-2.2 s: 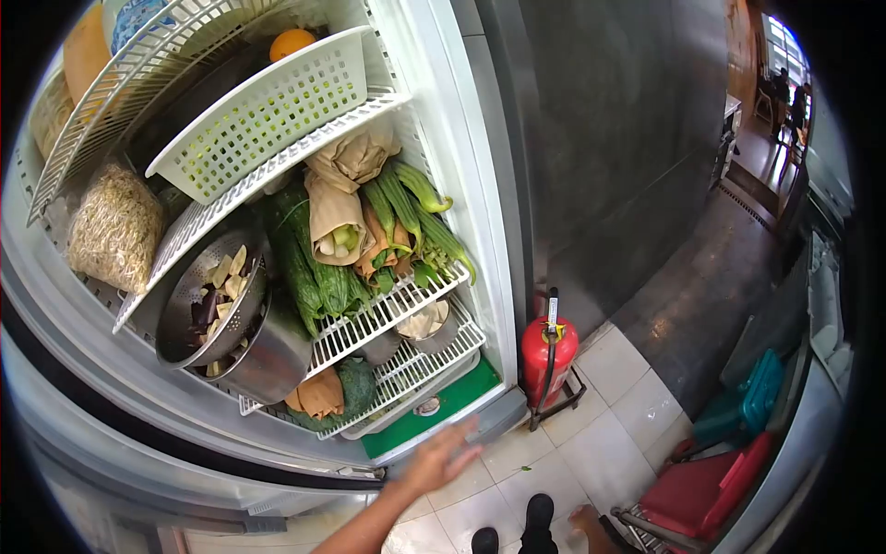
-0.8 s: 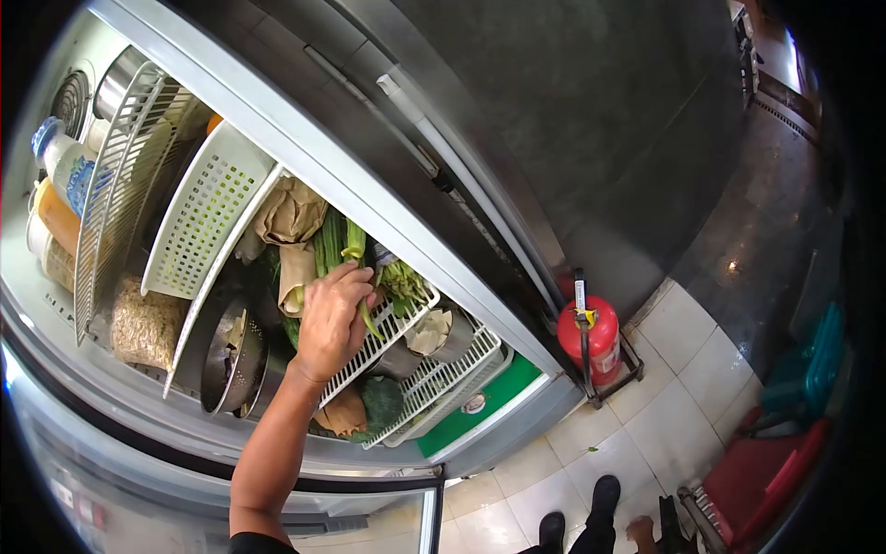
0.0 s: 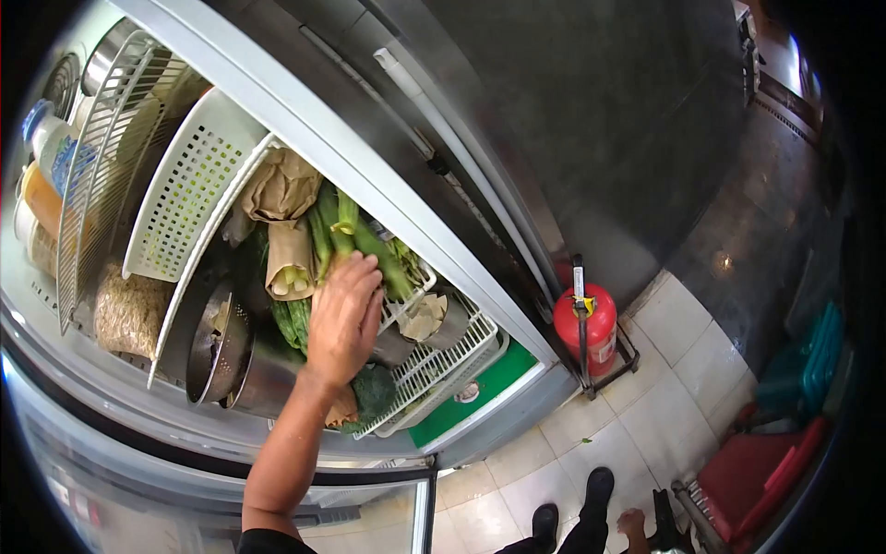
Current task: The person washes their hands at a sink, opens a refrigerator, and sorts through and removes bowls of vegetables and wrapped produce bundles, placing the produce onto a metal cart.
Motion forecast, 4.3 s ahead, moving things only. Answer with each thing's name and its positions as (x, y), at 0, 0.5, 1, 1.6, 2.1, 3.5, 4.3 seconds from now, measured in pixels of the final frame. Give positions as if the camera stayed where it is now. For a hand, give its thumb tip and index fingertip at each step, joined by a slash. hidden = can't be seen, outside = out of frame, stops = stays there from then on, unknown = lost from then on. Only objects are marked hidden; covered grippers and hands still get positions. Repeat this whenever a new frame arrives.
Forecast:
long green ridged gourd: (382, 260) (383, 254) (383, 254) (383, 254) (383, 254) (346, 222) (347, 255)
left hand: (375, 297)/(380, 278) (399, 325)/(373, 295) (410, 318)/(380, 279) (497, 517)/(490, 488) (442, 503)/(435, 468) (325, 285)/(331, 259) (366, 343)/(334, 324)
right hand: (617, 520)/(619, 519) (623, 508)/(624, 510) (620, 505)/(622, 505) (608, 513)/(608, 510) (557, 491)/(561, 484) (355, 267)/(355, 238) (359, 312)/(372, 302)

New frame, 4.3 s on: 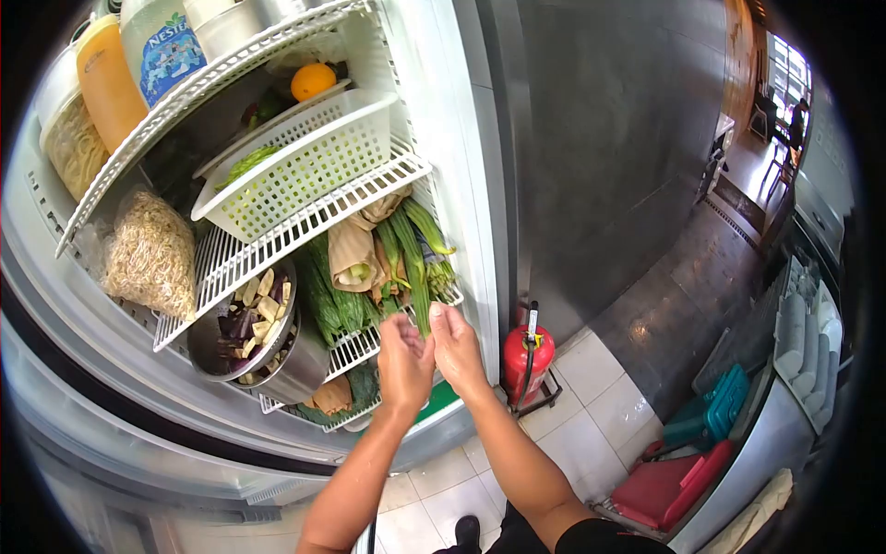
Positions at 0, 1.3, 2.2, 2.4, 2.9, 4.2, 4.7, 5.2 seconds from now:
long green ridged gourd: (413, 266) outside hidden hidden hidden hidden hidden hidden
greens wrapped in blue paper: (435, 263) (435, 263) (435, 263) (435, 263) (435, 263) (420, 245) (413, 251) (417, 260)
left hand: (431, 335)/(406, 317) (552, 545)/(553, 531) (487, 516)/(494, 491) (425, 461)/(420, 430) (405, 313)/(424, 272) (394, 279)/(412, 253) (391, 293)/(401, 256) (393, 291)/(404, 252)
right hand: (433, 312)/(433, 306) outside outside/(551, 544) (493, 440)/(503, 410) (420, 283)/(426, 253) (414, 283)/(423, 254) (417, 275)/(423, 250) (432, 287)/(433, 251)

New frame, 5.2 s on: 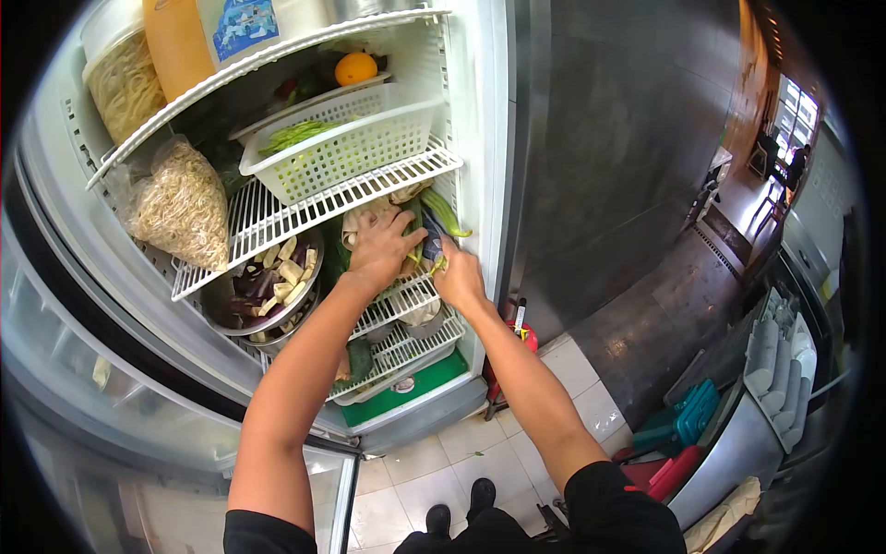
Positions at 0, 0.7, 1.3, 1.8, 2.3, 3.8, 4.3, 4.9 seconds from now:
greens wrapped in blue paper: (433, 242) (447, 270) (448, 272) (444, 276) (448, 277) (435, 247) (428, 243) (439, 255)
left hand: (409, 268)/(423, 234) (409, 267)/(428, 234) (410, 264)/(428, 234) (410, 258)/(433, 234) (409, 254)/(432, 233) (399, 262)/(425, 230) (406, 250)/(431, 230) (464, 422)/(464, 394)
right hand: (443, 268)/(447, 236) (495, 258)/(477, 283) (468, 267)/(452, 280) (476, 299)/(464, 289) (483, 291)/(473, 283) (440, 279)/(452, 243) (433, 267)/(438, 230) (500, 408)/(503, 404)

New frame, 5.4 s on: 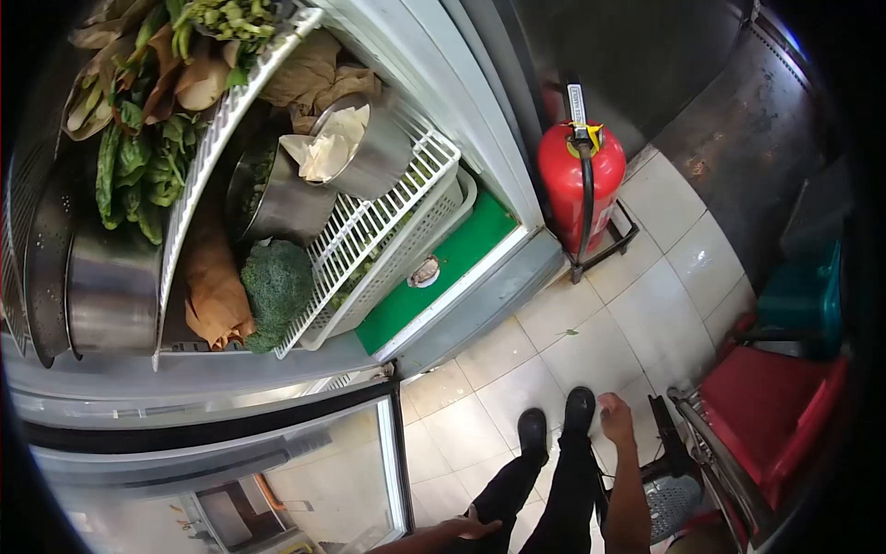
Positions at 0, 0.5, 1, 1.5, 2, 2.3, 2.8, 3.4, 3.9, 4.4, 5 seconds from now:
left hand: (504, 520)/(471, 507) (508, 522)/(464, 504) (507, 525)/(462, 509) (501, 528)/(461, 509) (501, 531)/(466, 507) (501, 535)/(481, 509) (511, 501)/(508, 500) (495, 504)/(499, 510) (508, 498)/(522, 472) (445, 485)/(451, 480) outside
right hand: (604, 402)/(604, 393) (611, 389)/(608, 388) (591, 426)/(586, 447) (578, 450)/(585, 446) (593, 438)/(598, 452) (590, 459)/(587, 474) (596, 461)/(595, 461) (587, 490)/(592, 487) outside/(622, 546) unknown

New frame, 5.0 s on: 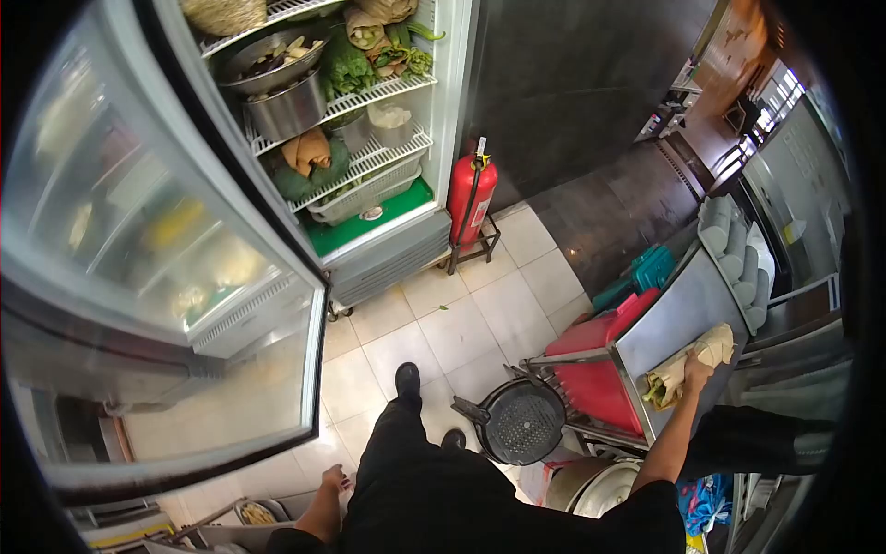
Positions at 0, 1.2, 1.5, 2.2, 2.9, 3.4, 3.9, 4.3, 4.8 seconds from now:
glass refrigerator door: (159, 277) (126, 233) (129, 225) (155, 230) (162, 189) (161, 178) (146, 184) stops
left hand: (340, 459)/(342, 468) (257, 467)/(241, 466) (278, 469)/(259, 470) (342, 459)/(315, 454) (385, 447)/(352, 440) (393, 442)/(368, 437) (389, 443)/(371, 440) (389, 444)/(373, 443) (381, 454)/(364, 452)

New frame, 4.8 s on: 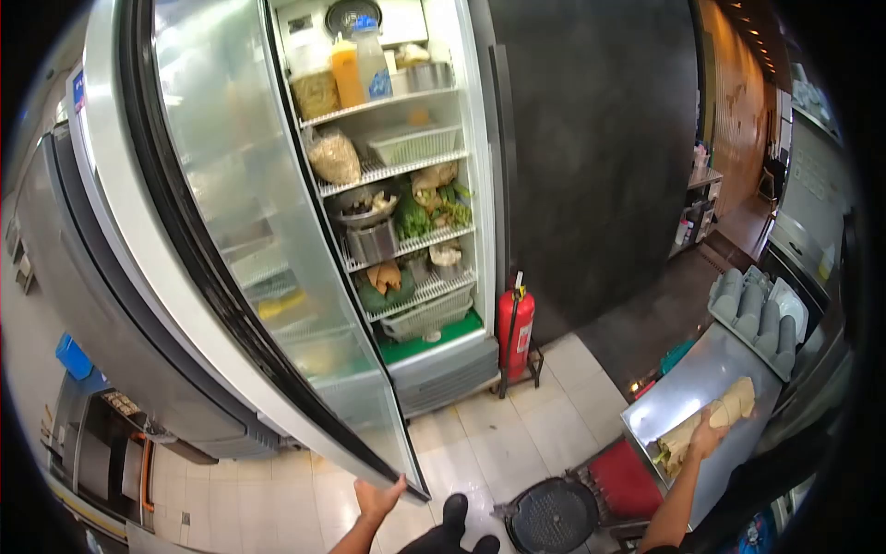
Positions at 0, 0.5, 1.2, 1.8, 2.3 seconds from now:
glass refrigerator door: (263, 270) (281, 319) (276, 329) (244, 322) (237, 271)
left hand: (403, 475)/(390, 473) (392, 478)/(382, 479) (377, 482)/(366, 480) (360, 486)/(351, 483) (368, 489)/(353, 482)

